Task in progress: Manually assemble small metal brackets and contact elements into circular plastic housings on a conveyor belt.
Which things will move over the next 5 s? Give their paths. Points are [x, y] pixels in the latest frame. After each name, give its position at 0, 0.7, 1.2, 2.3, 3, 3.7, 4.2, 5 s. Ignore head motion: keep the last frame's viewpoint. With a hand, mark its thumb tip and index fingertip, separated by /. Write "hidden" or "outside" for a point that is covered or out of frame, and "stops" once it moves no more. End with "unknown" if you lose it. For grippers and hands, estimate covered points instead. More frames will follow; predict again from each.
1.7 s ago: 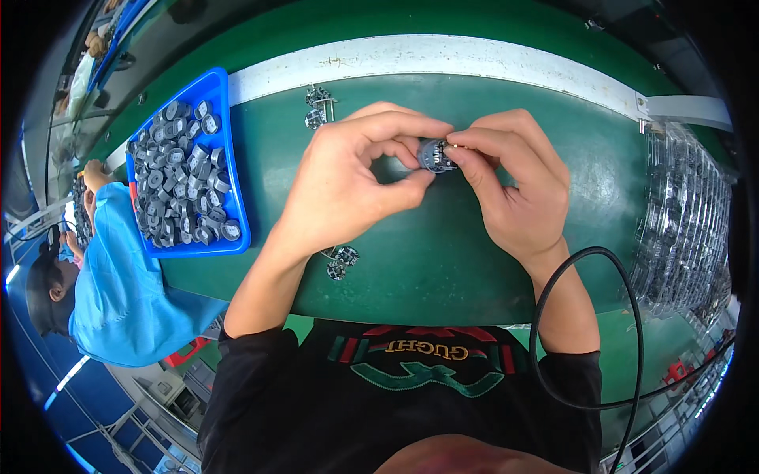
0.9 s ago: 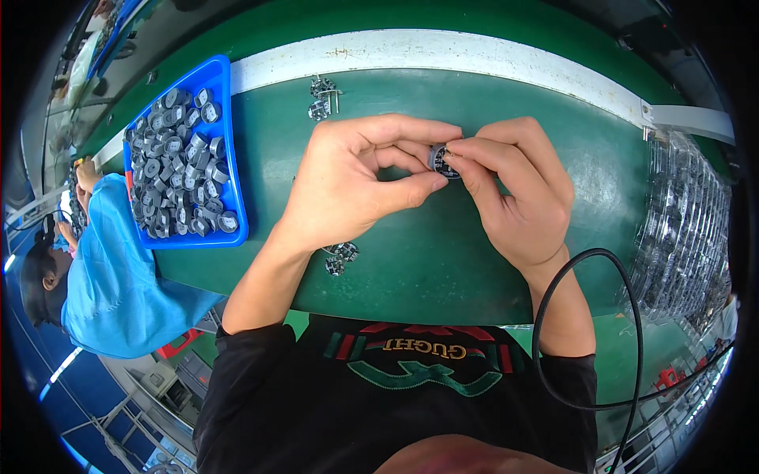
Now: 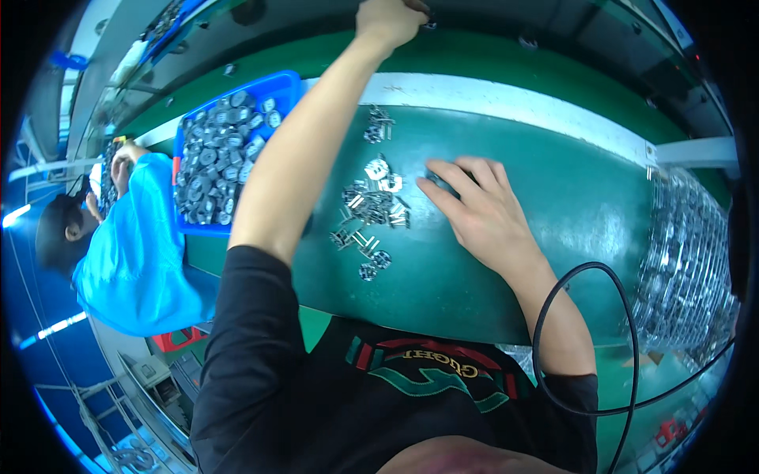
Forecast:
gray round plastic housing: [428, 23] [439, 7] hidden hidden hidden hidden hidden hidden
two-pin metal contact insert: [428, 21] [439, 5] hidden hidden hidden hidden hidden hidden
gray round plastic housing: hidden hidden [284, 113] [466, 170] [461, 115] [403, 48] stops
two-pin metal contact insert: [436, 180] [455, 193] [458, 187] [467, 168] [461, 112] [402, 46] stops
gray round plastic housing: hidden [279, 118] [297, 100] [443, 194] [442, 177] [351, 105] [363, 101] [444, 167]
two-pin metal contact insert: hidden hidden hidden hidden hidden hidden [437, 120] [448, 162]
left hand: [425, 15]/[421, 12] [277, 95]/[258, 106] [299, 109]/[288, 87] [464, 212]/[472, 169] [444, 184]/[451, 157] [325, 101]/[358, 80] [348, 106]/[367, 79] [433, 182]/[438, 142]
right hand: [454, 205]/[433, 179] [467, 211]/[454, 194] [475, 199]/[464, 183] [480, 189]/[482, 173] [502, 126]/[496, 110] [420, 145]/[406, 130] [437, 131]/[425, 115] [452, 162]/[458, 149]

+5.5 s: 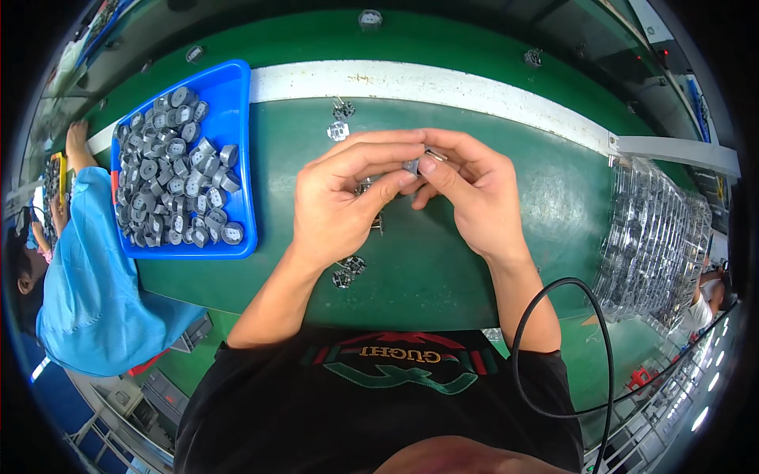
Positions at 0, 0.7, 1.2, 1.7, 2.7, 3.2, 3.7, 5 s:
gray round plastic housing: [370, 19] [370, 19] [312, 109] [309, 92] [415, 157] [418, 164] [419, 167] outside
two-pin metal contact insert: [343, 109] [343, 109] [363, 104] [382, 99] [419, 163] [418, 167] [419, 166] outside
left hand: [406, 179]/[414, 148] [309, 110]/[317, 85] [301, 96]/[323, 79] [292, 100]/[307, 71] [408, 183]/[408, 136] [409, 186]/[408, 140] [410, 189]/[411, 142] outside
right hand: [422, 160]/[413, 132] [445, 15]/[454, 5] [345, 109]/[318, 71] [364, 110]/[375, 94] [431, 164]/[433, 151] [433, 164]/[438, 152] [435, 162]/[439, 155] [380, 194]/[367, 181]

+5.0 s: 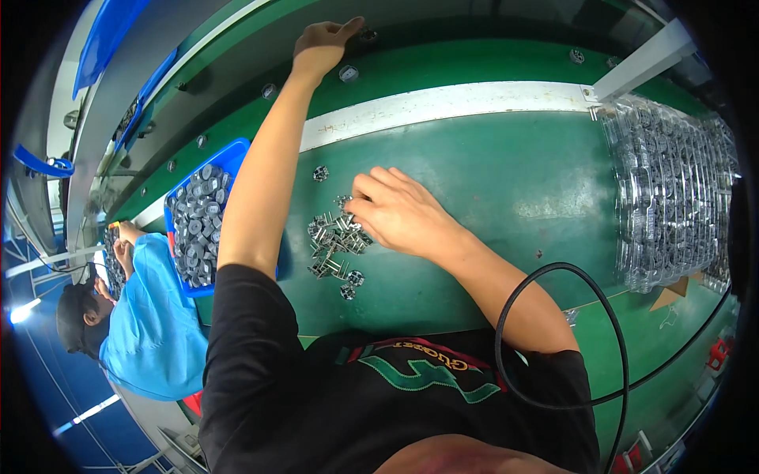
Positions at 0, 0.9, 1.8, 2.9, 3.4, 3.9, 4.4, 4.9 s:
gray round plastic housing: [347, 73] [325, 166] [376, 197] [358, 182] [332, 55] hidden hidden hidden
two-pin metal contact insert: [345, 203] [373, 180] [371, 190] [356, 179] [333, 54] hidden hidden hidden
gray round plastic housing: [269, 90] [269, 90] [269, 90] [269, 90] [269, 90] [302, 119] [342, 157] [350, 180]
two-pin metal contact insert: hidden hidden hidden hidden hidden [355, 205] [360, 158] [356, 179]
left hand: [362, 35]/[346, 37] [331, 181]/[319, 149] [369, 215]/[367, 172] [341, 177]/[348, 153] [322, 53]/[327, 50] [384, 59]/[405, 44] [363, 175]/[349, 143] [381, 205]/[371, 165]
right hand: [365, 219]/[351, 210] [376, 181]/[361, 164] [379, 189]/[378, 178] [369, 180]/[367, 176] [359, 218]/[349, 209] [364, 207]/[364, 204] [382, 163]/[383, 154] [381, 175]/[379, 165]

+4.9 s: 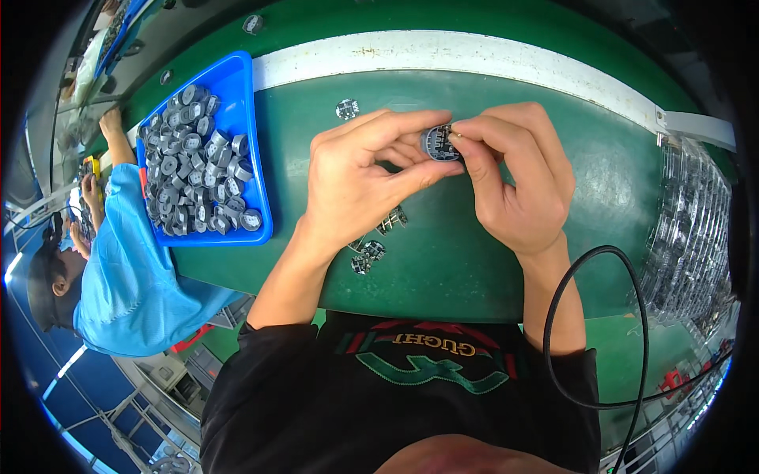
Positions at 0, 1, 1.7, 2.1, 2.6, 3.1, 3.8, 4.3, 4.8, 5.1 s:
gray round plastic housing: [438, 142] [466, 142] [353, 26] outside outside stops
two-pin metal contact insert: [445, 141] [453, 141] [363, 23] outside outside stops
gray round plastic housing: [289, 3] [289, 3] [289, 3] [289, 3] outside [432, 57] [416, 132] [418, 144] [405, 131] [330, 8]
two-pin metal contact insert: [347, 109] [347, 109] [347, 109] [382, 104] [436, 99] [499, 100] [440, 146] [420, 147] [407, 138] [332, 9]
left hand: [434, 168]/[437, 114] [444, 164]/[445, 114] [331, 25]/[335, 11] outside outside [405, 52]/[411, 36] [412, 155]/[408, 100] [422, 170]/[420, 116] [401, 148]/[396, 105] [327, 11]/outside
right hand: [457, 134]/[465, 124] [457, 150]/[461, 128] [433, 147]/[407, 113] [387, 158]/[335, 129] [390, 156]/[378, 133] [477, 99]/[483, 72] [458, 131]/[457, 110] [442, 145]/[441, 128] [426, 143]/[415, 112] [394, 171]/[382, 159]

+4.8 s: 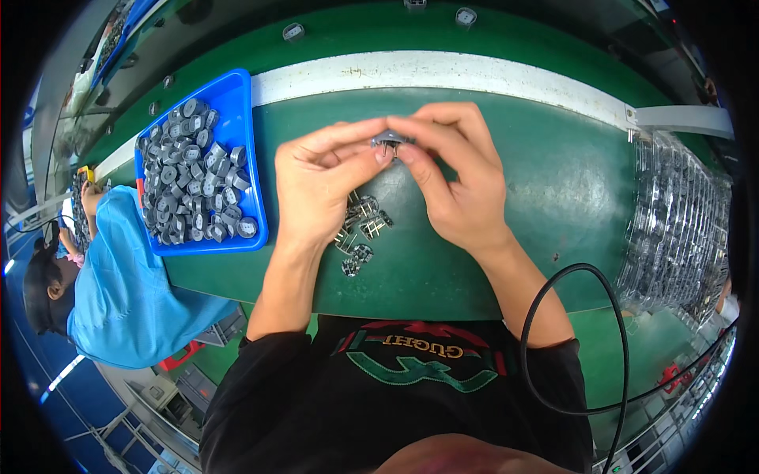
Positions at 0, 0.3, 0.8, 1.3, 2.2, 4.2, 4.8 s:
gray round plastic housing: [389, 139] [329, 36] [405, 8] [592, 47] stops
two-pin metal contact insert: [390, 145] [330, 36] [405, 5] [592, 45] stops
gray round plastic housing: [466, 17] [466, 17] [466, 17] [443, 46] [382, 130] hidden hidden
gray round plastic housing: [293, 31] [293, 31] [293, 31] [293, 31] [293, 31] [293, 31] [461, 28]
two-pin metal contact insert: hidden hidden hidden hidden hidden [380, 170] [400, 151]
left hand: [386, 157]/[381, 119] [322, 34]/[317, 20] [382, 4]/[370, 5] [514, 38]/[523, 29] [391, 153]/[385, 103] [395, 9]/outside [455, 49]/[453, 21]
right hand: [408, 151]/[398, 123] [380, 179]/[369, 168] [361, 190]/[354, 184] [387, 180]/[386, 172] [437, 125]/[430, 95] [379, 181]/[365, 168] [431, 130]/[424, 121]

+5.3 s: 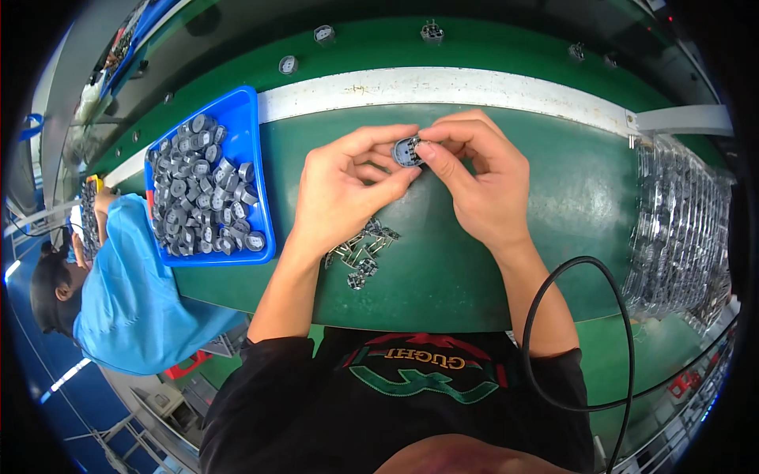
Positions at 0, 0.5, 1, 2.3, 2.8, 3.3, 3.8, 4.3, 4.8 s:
gray round plastic housing: [406, 152] [397, 155] [398, 170] outside outside outside outside outside hidden
two-pin metal contact insert: [417, 148] [397, 153] [396, 171] hidden [381, 26] [381, 26] [381, 26] [381, 26] hidden
gray round plastic housing: [324, 34] [324, 34] hidden [414, 20] [407, 136] [412, 155] [402, 139] [362, 21] [394, 20]
two-pin metal contact insert: hidden hidden hidden [423, 133] [428, 146] [420, 155] [401, 137] [362, 20] [395, 17]
left hand: [411, 175]/[408, 131] [407, 168]/[412, 136] [389, 172]/[399, 141] [420, 36]/[417, 13] [412, 162]/[396, 116] [425, 178]/[406, 136] [383, 132]/[383, 112] [351, 19]/[347, 16] [469, 27]/[499, 16]
right hand: [421, 150]/[422, 134] [411, 159]/[411, 143] [420, 166]/[408, 145] [428, 137]/[422, 128] [435, 142]/[442, 129] [427, 153]/[433, 142] [420, 156]/[410, 130] [387, 229]/[384, 225] [385, 216]/[387, 215]

